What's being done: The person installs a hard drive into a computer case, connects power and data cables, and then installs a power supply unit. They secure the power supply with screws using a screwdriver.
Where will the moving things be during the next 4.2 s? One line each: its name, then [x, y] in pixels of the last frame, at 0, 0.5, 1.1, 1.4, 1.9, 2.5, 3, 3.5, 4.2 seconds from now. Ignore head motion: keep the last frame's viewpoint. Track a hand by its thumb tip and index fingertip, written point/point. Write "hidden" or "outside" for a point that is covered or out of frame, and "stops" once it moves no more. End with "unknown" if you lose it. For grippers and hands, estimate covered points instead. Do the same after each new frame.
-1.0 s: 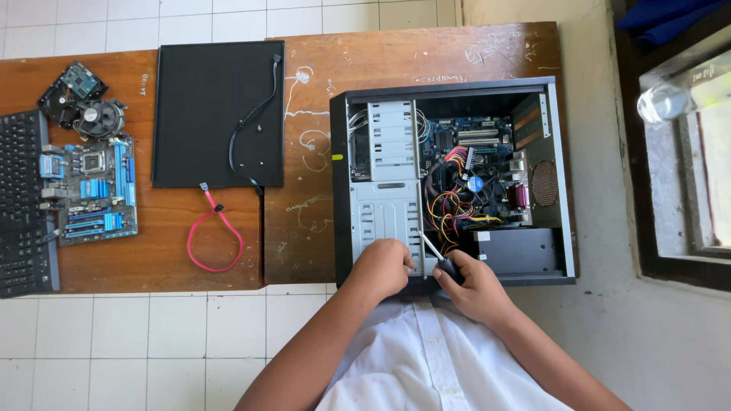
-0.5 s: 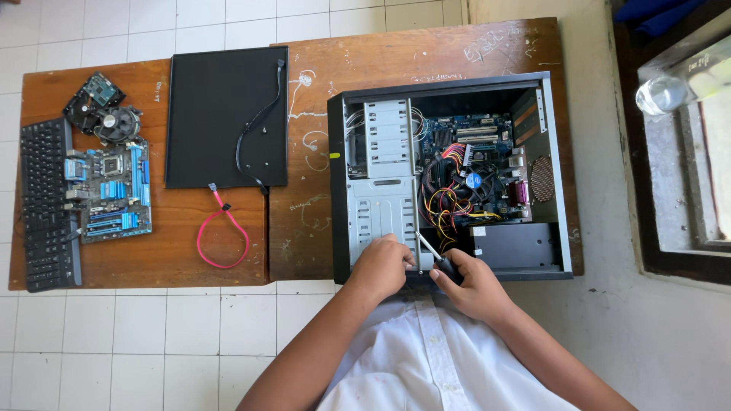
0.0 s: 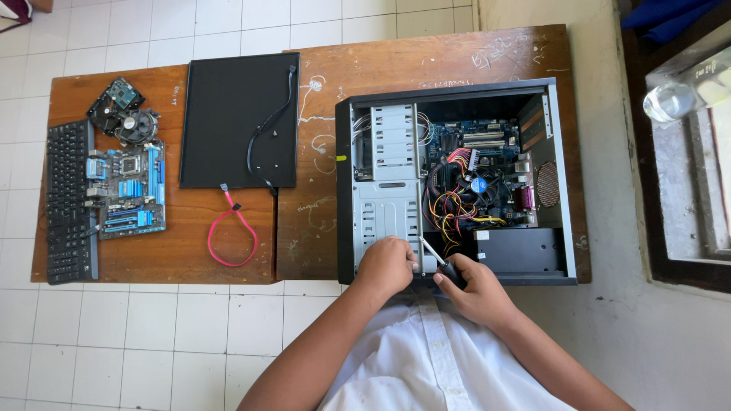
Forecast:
black-handled screwdriver: [443, 264] [443, 263] [444, 259] [445, 259] [464, 275] [429, 259] [430, 262] [446, 264] [437, 272]
left hand: [411, 263]/[414, 266] [412, 267]/[413, 267] [410, 263]/[415, 263] [409, 259]/[414, 260] [390, 273]/[389, 251] [391, 267]/[390, 252] stops
right hand: [438, 275]/[441, 277] [437, 274]/[441, 276] [440, 272]/[442, 271] [441, 272]/[442, 270] [467, 284]/[472, 264] [426, 258]/[434, 249] [430, 263]/[436, 253] [446, 262]/[457, 259] [432, 273]/[442, 268]

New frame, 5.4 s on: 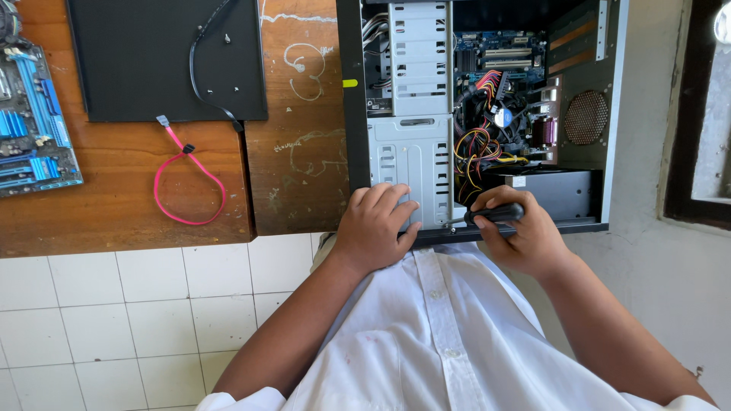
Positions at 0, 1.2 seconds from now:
black-handled screwdriver: [481, 216] [509, 200]
left hand: [419, 223]/[414, 206] [447, 223]/[436, 225]
right hand: [477, 214]/[490, 205] [513, 194]/[521, 181]

